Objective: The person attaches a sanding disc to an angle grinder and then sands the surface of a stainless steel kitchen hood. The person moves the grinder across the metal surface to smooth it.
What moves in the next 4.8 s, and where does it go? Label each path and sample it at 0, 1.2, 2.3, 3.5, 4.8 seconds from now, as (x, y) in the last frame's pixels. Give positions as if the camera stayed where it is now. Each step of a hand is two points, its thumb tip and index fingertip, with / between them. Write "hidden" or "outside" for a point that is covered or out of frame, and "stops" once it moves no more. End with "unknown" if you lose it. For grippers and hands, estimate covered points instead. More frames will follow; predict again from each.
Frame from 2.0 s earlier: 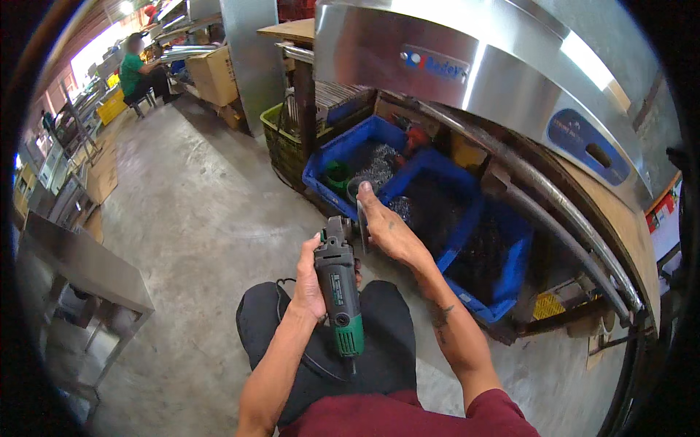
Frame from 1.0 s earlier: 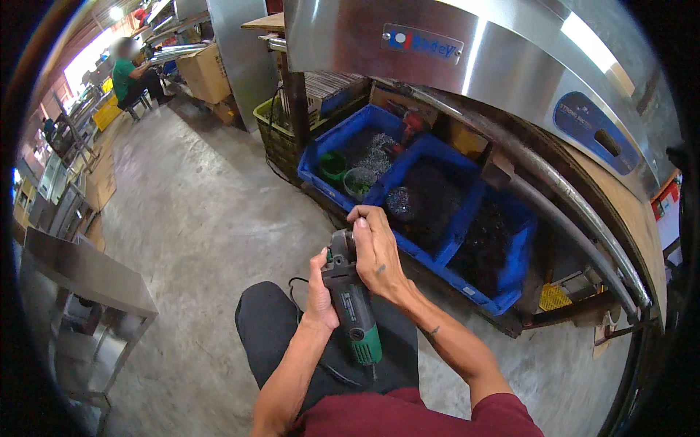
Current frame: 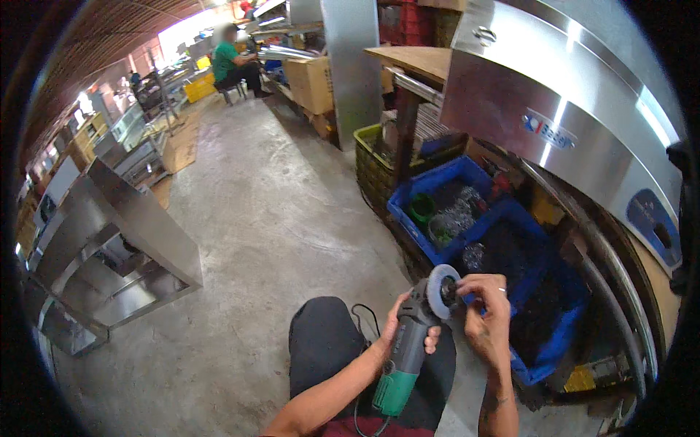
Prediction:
green and grey angle grinder: (410, 344) (409, 352) (410, 351) (393, 358) (341, 351)
grey abrasive disc: (441, 291) (440, 295) (441, 295) (468, 288) hidden
left hand: (407, 289)/(439, 311) (405, 296)/(435, 314) (405, 296)/(437, 314) (387, 287)/(421, 314) (333, 301)/(385, 320)
right hand: (472, 307)/(463, 290) (455, 296)/(458, 287) (452, 300)/(454, 290) (485, 281)/(471, 290) (525, 332)/(533, 329)

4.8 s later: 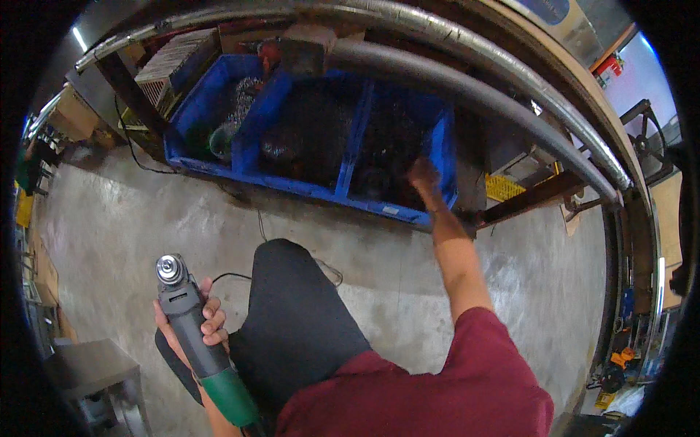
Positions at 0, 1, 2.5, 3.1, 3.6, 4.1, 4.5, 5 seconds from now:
green and grey angle grinder: (199, 341) (226, 330) stops
pink sanding disc: hidden (238, 217) (218, 250) (202, 253) (204, 252) stops
metal lock nut: hidden hidden (190, 227) (190, 255) (192, 254) (198, 254) stops
left hand: (156, 299)/(209, 277) (182, 279)/(239, 268) (193, 277)/(237, 269) stops
right hand: (410, 169)/(417, 161) (236, 210)/(248, 215) (195, 233)/(187, 213) (201, 252)/(187, 242) (210, 250)/(187, 244) (218, 251)/(197, 246) (210, 258)/(200, 249) (213, 256)/(198, 248)

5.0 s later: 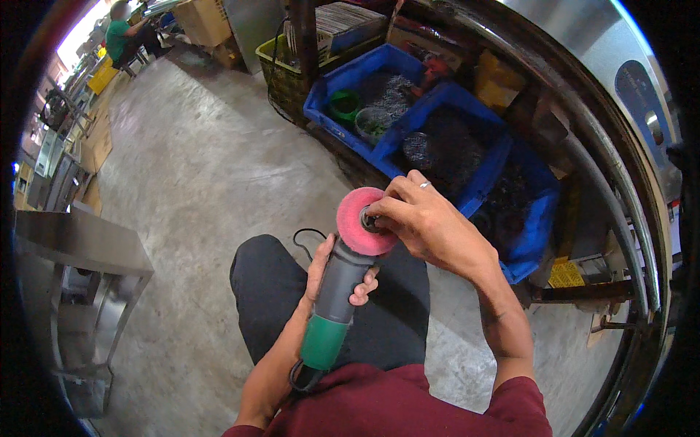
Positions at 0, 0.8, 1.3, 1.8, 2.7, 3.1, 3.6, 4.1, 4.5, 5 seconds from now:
right hand: (385, 228)/(377, 214) (380, 222)/(385, 207) (383, 226)/(387, 211) (382, 219)/(394, 207) (385, 223)/(393, 208) (382, 225)/(393, 208) (379, 227)/(389, 214) (380, 227)/(392, 211) (380, 228)/(390, 215) (385, 230)/(382, 212)

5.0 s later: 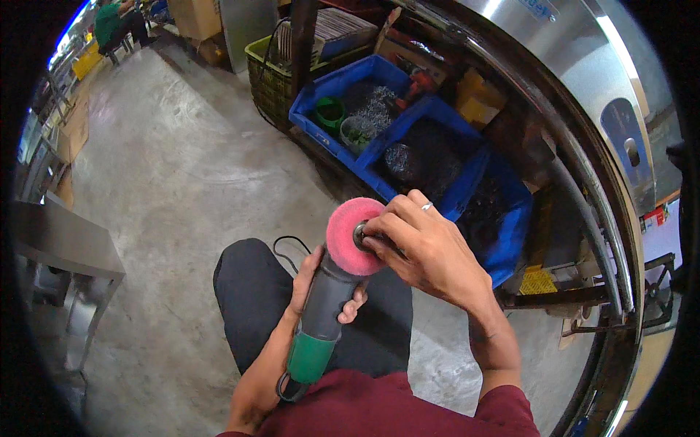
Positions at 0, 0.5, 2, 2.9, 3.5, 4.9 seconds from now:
pink sanding disc: (358, 235) (390, 164) hidden hidden hidden hidden
metal lock nut: (363, 235) (404, 158) hidden hidden hidden hidden
left hand: (310, 244)/(364, 265) (306, 194)/(382, 231) unknown
right hand: (373, 249)/(372, 231) (424, 165)/(416, 133) unknown

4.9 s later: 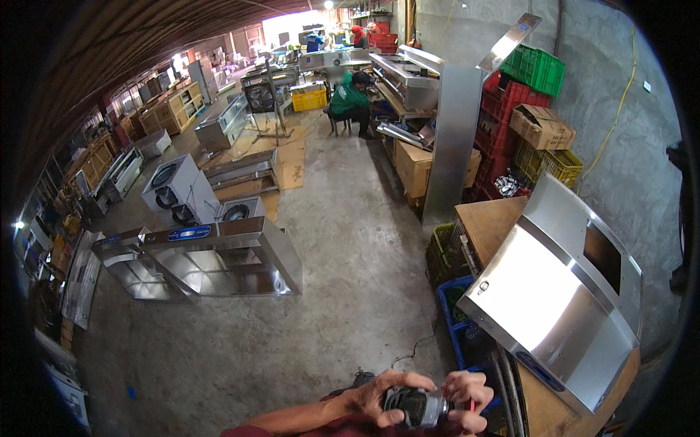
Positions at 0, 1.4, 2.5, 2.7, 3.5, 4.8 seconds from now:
green and grey angle grinder: (409, 406) (450, 331) (537, 422) stops
pink sanding disc: (471, 406) (498, 312) (562, 421) stops
left hand: (399, 418)/(428, 389) (439, 283)/(471, 317) (376, 382)/(366, 379) (355, 389)/(344, 388) (319, 392)/(310, 392) (422, 331)/(413, 332)
right hand: outside/(450, 411) (423, 367)/(452, 341) (535, 415)/(531, 430) outside outside (542, 418)/(534, 428)

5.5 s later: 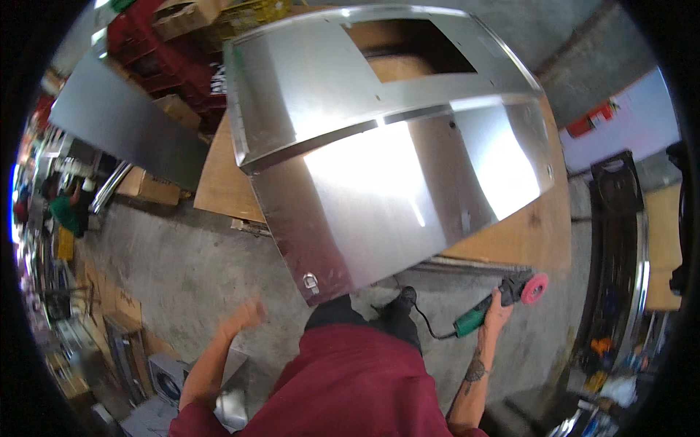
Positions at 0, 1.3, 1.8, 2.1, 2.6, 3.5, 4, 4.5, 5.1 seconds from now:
green and grey angle grinder: (492, 304) (480, 322) (492, 314) (479, 329) (453, 343) (428, 307) (431, 286) (433, 282) (430, 279)
pink sanding disc: (535, 288) (538, 316) (549, 311) (563, 295) (513, 327) (484, 298) (483, 278) (481, 276) (476, 273)
metal lock nut: (538, 290) hidden hidden (564, 292) hidden hidden hidden hidden hidden
left hand: (259, 322)/(258, 318) (416, 155)/(415, 126) (441, 331)/(469, 305) (452, 325)/(447, 338) (394, 345)/(444, 330) (416, 260)/(458, 254) (463, 98)/(463, 82) (462, 91)/(457, 70) (465, 90)/(460, 68)
right hand: (497, 289)/(504, 287) (486, 311)/(486, 316) (500, 314)/(496, 316) (509, 355)/(504, 319) (477, 345)/(469, 350) (455, 305)/(451, 322) (449, 277)/(451, 297) (444, 269)/(451, 289) (441, 266)/(450, 286)

